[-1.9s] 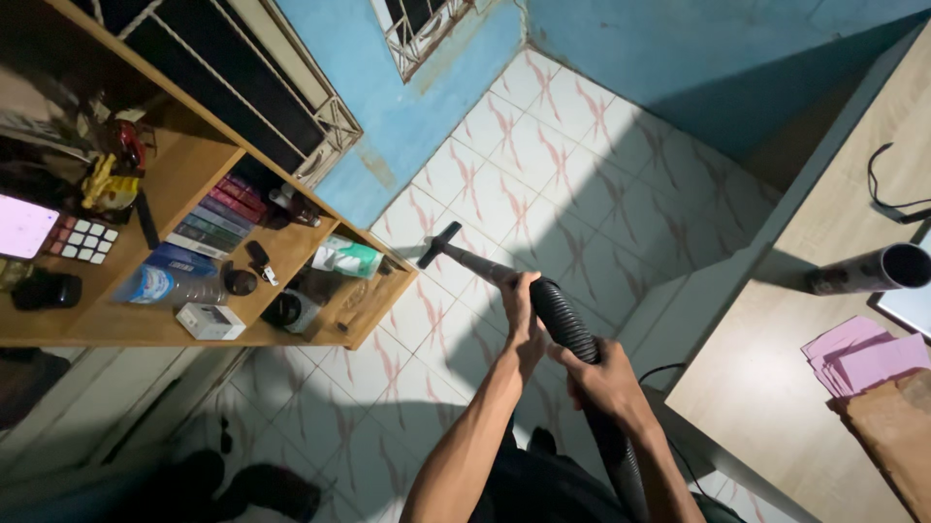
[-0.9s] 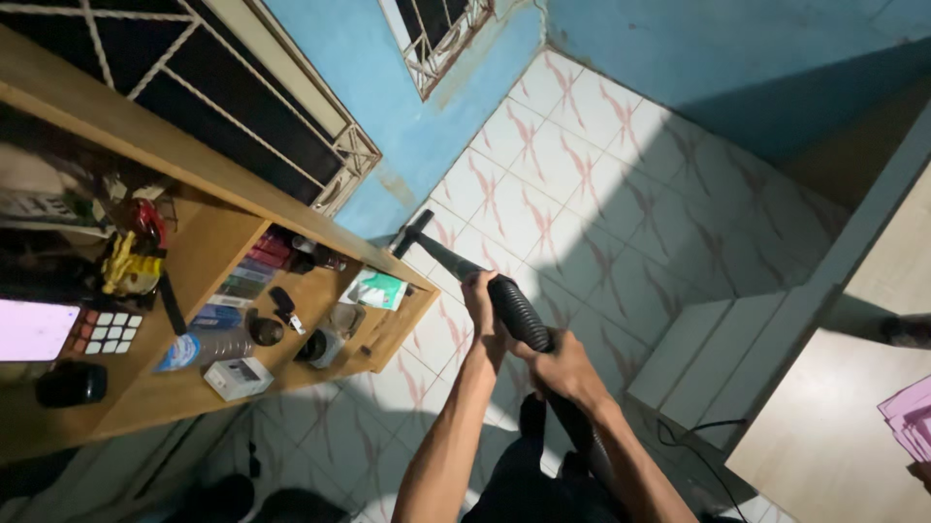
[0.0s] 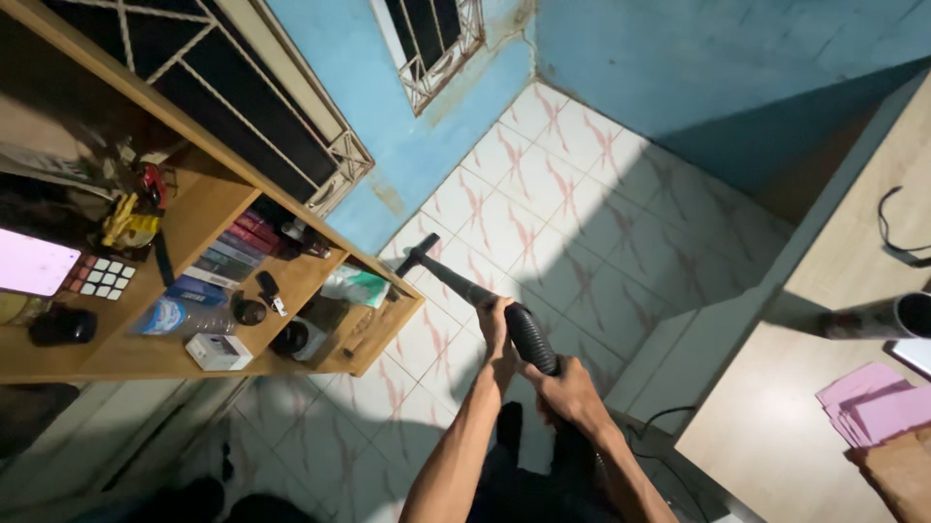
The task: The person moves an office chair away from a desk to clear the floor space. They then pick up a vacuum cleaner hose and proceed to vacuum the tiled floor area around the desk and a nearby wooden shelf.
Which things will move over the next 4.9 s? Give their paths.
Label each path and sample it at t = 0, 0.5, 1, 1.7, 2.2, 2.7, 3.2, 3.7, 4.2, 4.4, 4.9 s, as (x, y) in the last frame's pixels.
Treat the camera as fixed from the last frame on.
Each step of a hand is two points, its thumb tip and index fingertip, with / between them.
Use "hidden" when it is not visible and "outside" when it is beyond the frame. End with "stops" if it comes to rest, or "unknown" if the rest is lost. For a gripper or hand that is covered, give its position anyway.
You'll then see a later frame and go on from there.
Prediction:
black vacuum hose with wand and floor nozzle: (518, 317) (544, 330) (502, 287) (484, 268) (546, 315) (536, 305) (473, 263) (478, 260) (539, 276) (562, 278) (578, 268)
left hand: (507, 299)/(498, 298) (531, 310)/(526, 311) (492, 274)/(484, 274) (476, 258)/(471, 259) (534, 298)/(524, 298) (523, 291)/(514, 290) (467, 253)/(462, 256) (472, 249)/(468, 254) (526, 263)/(520, 263) (547, 264)/(540, 264) (563, 253)/(555, 254)
right hand: (524, 363)/(538, 386) (563, 384)/(574, 399) (507, 324)/(521, 348) (483, 302)/(493, 322) (554, 361)/(570, 384) (543, 351)/(559, 373) (469, 297)/(481, 316) (473, 293)/(483, 306) (547, 318)/(558, 339) (573, 321)/(583, 339) (587, 308)/(596, 330)

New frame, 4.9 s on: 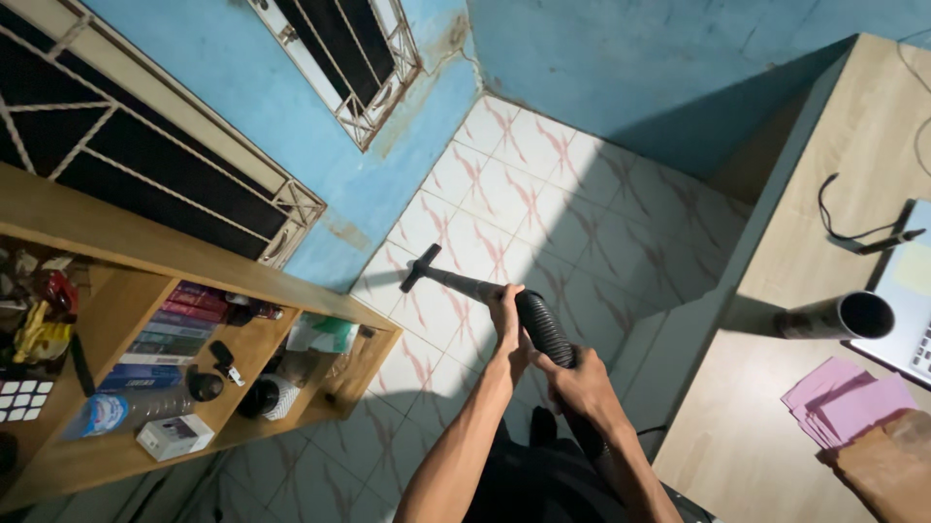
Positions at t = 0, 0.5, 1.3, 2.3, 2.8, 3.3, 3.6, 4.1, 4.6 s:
black vacuum hose with wand and floor nozzle: (528, 304) (483, 260) (436, 213) (504, 250) (452, 225) (447, 224) (482, 245) (523, 272) (484, 252)
left hand: (516, 285)/(510, 286) (477, 248)/(476, 254) (432, 204)/(433, 213) (494, 238)/(490, 242) (450, 217)/(454, 225) (445, 218)/(444, 224) (476, 235)/(474, 241) (511, 261)/(507, 262) (474, 241)/(473, 245)
right hand: (534, 353)/(548, 373) (480, 298)/(493, 315) (422, 241)/(439, 262) (505, 290)/(519, 313) (445, 259)/(462, 277) (440, 259)/(457, 279) (479, 284)/(496, 303) (525, 316)/(541, 339) (487, 295)/(503, 312)

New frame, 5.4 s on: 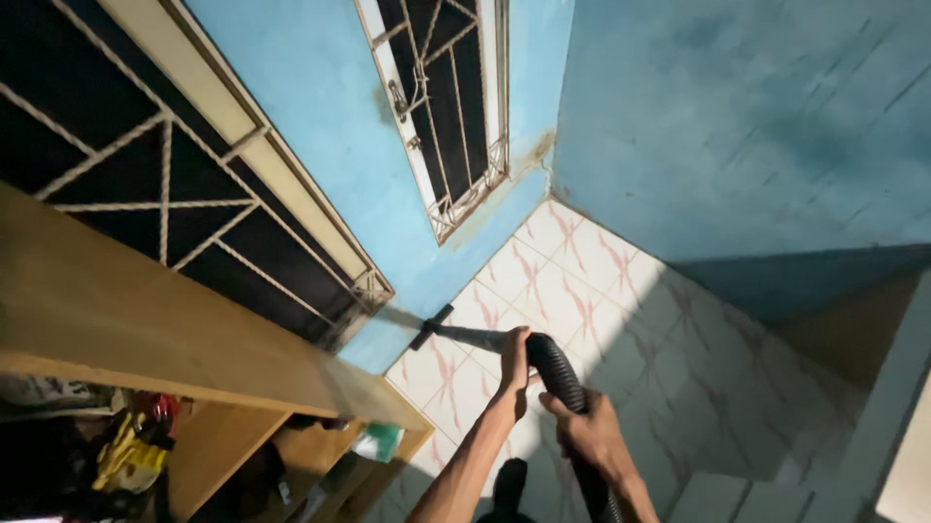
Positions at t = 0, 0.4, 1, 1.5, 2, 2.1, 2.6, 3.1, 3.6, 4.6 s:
black vacuum hose with wand and floor nozzle: (540, 347) (583, 388) (666, 453) (694, 461) (634, 396) (619, 379) (568, 333) (593, 349) (667, 414) (582, 329)
left hand: (524, 337)/(530, 336) (581, 403)/(611, 366) (660, 463)/(685, 447) (689, 471)/(713, 457) (628, 409)/(647, 389) (613, 395)/(631, 372) (566, 349)/(583, 323) (584, 367)/(608, 343) (653, 434)/(686, 409) (579, 349)/(598, 323)
right hand: (545, 396)/(557, 414) (593, 443)/(604, 435) outside outside (646, 467)/(660, 467) (630, 448)/(645, 443) (572, 397)/(591, 395) (601, 432)/(618, 423) (680, 510)/(696, 501) (583, 402)/(599, 401)

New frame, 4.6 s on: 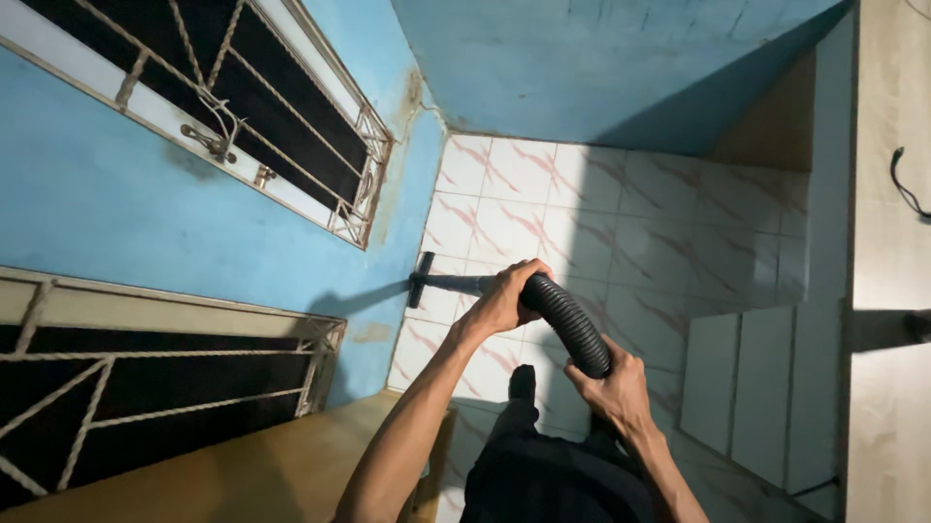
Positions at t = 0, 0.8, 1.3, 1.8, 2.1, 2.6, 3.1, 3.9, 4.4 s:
black vacuum hose with wand and floor nozzle: (537, 291) (626, 317) (643, 321) (584, 301) (547, 295) (565, 299) (663, 320) (622, 272) (537, 241)
left hand: (543, 311)/(549, 278) (627, 338)/(640, 303) (645, 343)/(659, 308) (587, 324)/(595, 288) (552, 316)/(558, 283) (563, 320)/(577, 288) (659, 337)/(681, 312) (620, 295)/(636, 261) (539, 258)/(546, 228)
right hand: (571, 364)/(585, 351) (669, 397)/(684, 387) (676, 400)/(693, 387) (617, 380)/(628, 370) (583, 370)/(596, 353) (598, 374)/(614, 359) (688, 405)/(707, 401) (638, 355)/(652, 356) (559, 314)/(574, 313)

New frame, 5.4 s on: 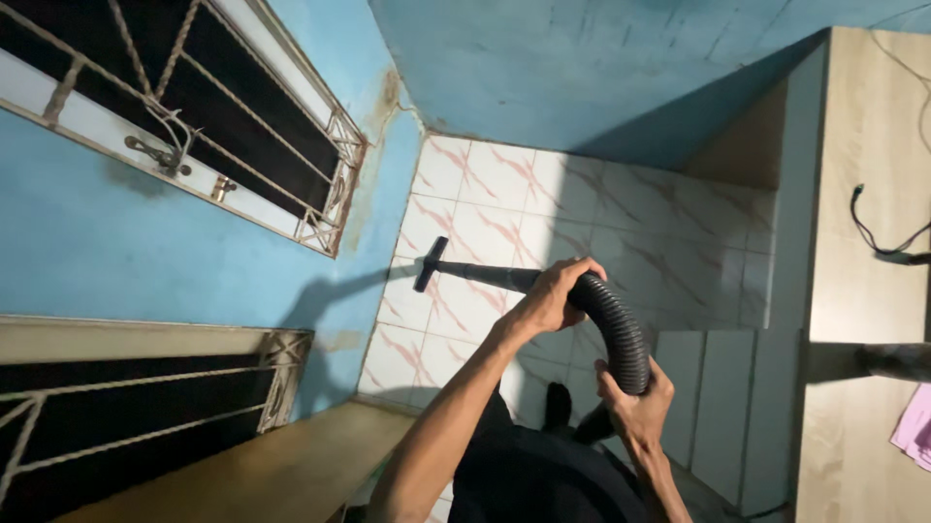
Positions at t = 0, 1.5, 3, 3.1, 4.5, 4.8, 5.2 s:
black vacuum hose with wand and floor nozzle: (586, 289) (513, 246) (504, 242) (497, 237) (644, 236) (602, 205) (519, 160)
left hand: (583, 311)/(601, 276) (520, 262)/(521, 227) (510, 256)/(510, 223) (505, 253)/(504, 219) (645, 254)/(664, 220) (607, 226)/(613, 190) (527, 180)/(528, 145)
right hand: (601, 365)/(612, 367) (537, 317)/(551, 311) (521, 314)/(535, 314) (516, 310)/(528, 309) (639, 313)/(648, 321) (604, 284)/(616, 290) (530, 233)/(543, 243)

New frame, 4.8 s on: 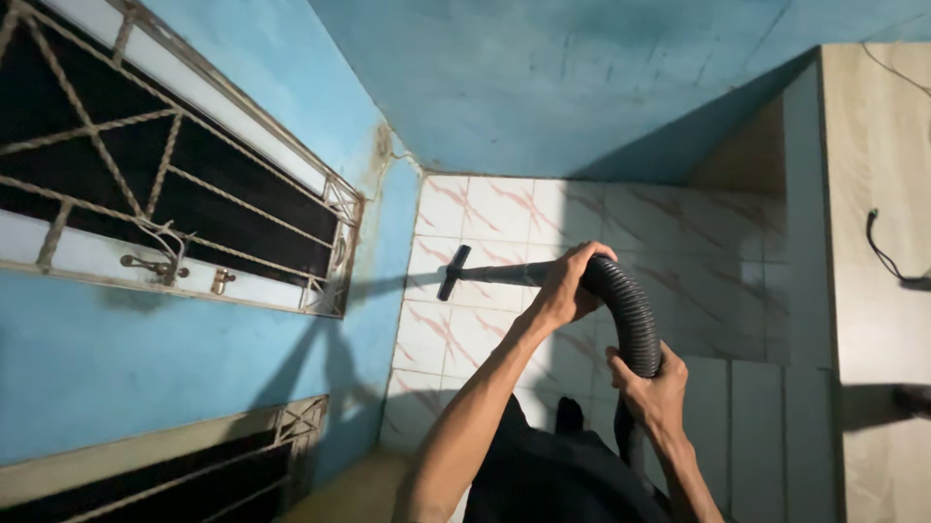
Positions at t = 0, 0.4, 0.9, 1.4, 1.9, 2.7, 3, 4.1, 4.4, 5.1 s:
black vacuum hose with wand and floor nozzle: (599, 272) (510, 232) (469, 214) (564, 245) (586, 259) (489, 229) (527, 238) (534, 245) (496, 237) (560, 260)
left hand: (606, 293)/(608, 259) (520, 250)/(517, 218) (484, 226)/(476, 195) (569, 260)/(571, 228) (592, 275)/(594, 241) (501, 241)/(494, 211) (529, 257)/(534, 222) (539, 263)/(538, 225) (503, 251)/(499, 219) (563, 268)/(571, 241)
right hand: (610, 353)/(624, 358) (528, 307)/(544, 314) (486, 282)/(501, 283) (579, 322)/(590, 325) (598, 340)/(606, 343) (514, 297)/(530, 297) (545, 307)/(558, 307) (556, 319)/(570, 319) (521, 308)/(534, 301) (575, 336)/(588, 337)

